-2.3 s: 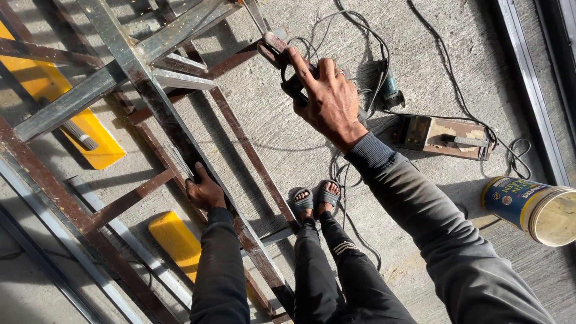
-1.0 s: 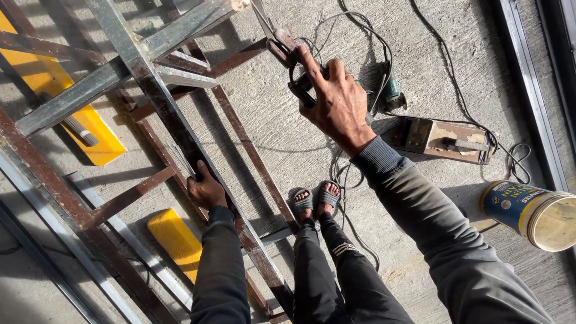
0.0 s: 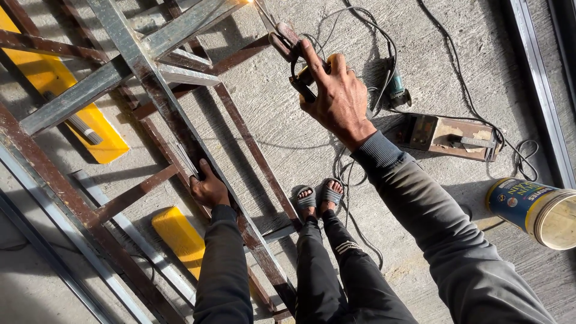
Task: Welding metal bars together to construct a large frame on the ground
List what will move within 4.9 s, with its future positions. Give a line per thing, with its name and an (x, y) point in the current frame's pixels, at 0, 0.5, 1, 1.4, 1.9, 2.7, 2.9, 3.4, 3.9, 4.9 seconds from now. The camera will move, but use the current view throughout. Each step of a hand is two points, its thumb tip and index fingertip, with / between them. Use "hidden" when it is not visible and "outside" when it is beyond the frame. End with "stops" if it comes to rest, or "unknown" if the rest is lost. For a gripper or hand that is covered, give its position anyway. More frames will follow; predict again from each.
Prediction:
welding electrode holder with rod: (300, 61) (296, 62) (296, 65) (295, 64) (295, 63) (294, 64) (294, 64) (294, 63) (290, 55) (294, 61)

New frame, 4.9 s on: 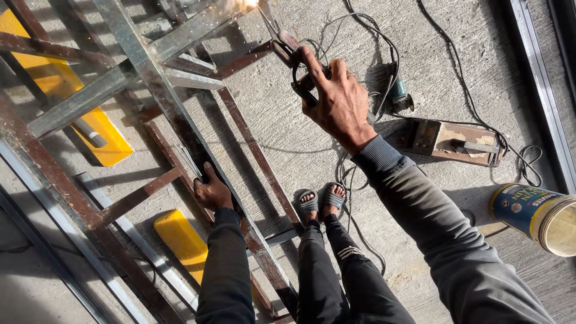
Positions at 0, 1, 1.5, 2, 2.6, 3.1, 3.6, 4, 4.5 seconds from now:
welding electrode holder with rod: (299, 66) (290, 62) (292, 62) (323, 89) (484, 162) (494, 175) (443, 170) (375, 91) (311, 64)
left hand: (206, 165)/(197, 179) (205, 165)/(196, 181) (205, 165)/(196, 179) (206, 167)/(196, 180) (214, 170)/(203, 181) (215, 171)/(204, 184) (214, 169)/(215, 185) stops
right hand: (302, 101)/(311, 48) (291, 86)/(298, 44) (291, 87)/(302, 46) (316, 108)/(336, 68) (455, 170)/(516, 148) (465, 181)/(527, 156) (444, 169)/(443, 157) (351, 128)/(401, 68) (309, 98)/(326, 47)

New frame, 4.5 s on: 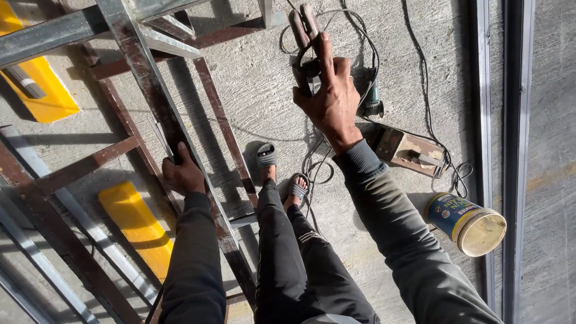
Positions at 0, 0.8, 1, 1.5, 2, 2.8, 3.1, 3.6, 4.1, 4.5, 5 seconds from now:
welding electrode holder with rod: (309, 52) (292, 45) (290, 43) (357, 94) (441, 135) (361, 102) (336, 94) (311, 93) (304, 92) (302, 91) (301, 89)
handful of loose welding rods: (165, 144) (160, 138) (161, 138) (163, 140) (164, 133) (151, 143) (144, 140) (138, 103) (146, 94) (147, 96) (145, 92)
left hand: (179, 144)/(179, 159) (179, 143)/(177, 158) (178, 143)/(177, 156) (181, 145)/(174, 151) (184, 145)/(181, 160) (171, 148)/(164, 161) (169, 145)/(151, 162) (166, 120)/(141, 133) (169, 111)/(155, 127) (169, 109)/(156, 129) (167, 107)/(153, 126)
right hand: (298, 86)/(329, 38) (285, 81)/(310, 30) (285, 76)/(308, 30) (326, 115)/(382, 92) (409, 156)/(464, 134) (345, 133)/(376, 89) (326, 119)/(355, 87) (306, 111)/(325, 90) (299, 105)/(317, 93) (298, 105)/(316, 91) (294, 103)/(314, 88)

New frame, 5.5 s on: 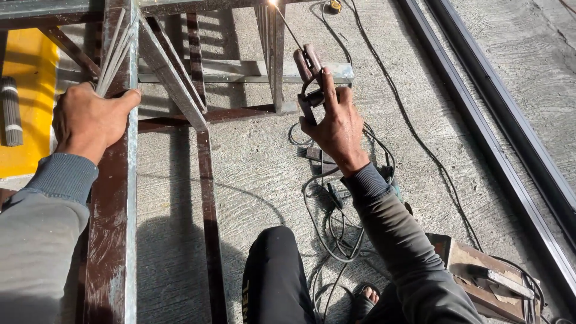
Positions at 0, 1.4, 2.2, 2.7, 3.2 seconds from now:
welding electrode holder with rod: (311, 83) (305, 75) (302, 71) (303, 75) (301, 77)
right hand: (305, 119)/(329, 70) (298, 112)/(322, 62) (293, 113)/(317, 60) (293, 113)/(320, 65) (290, 114)/(318, 67)

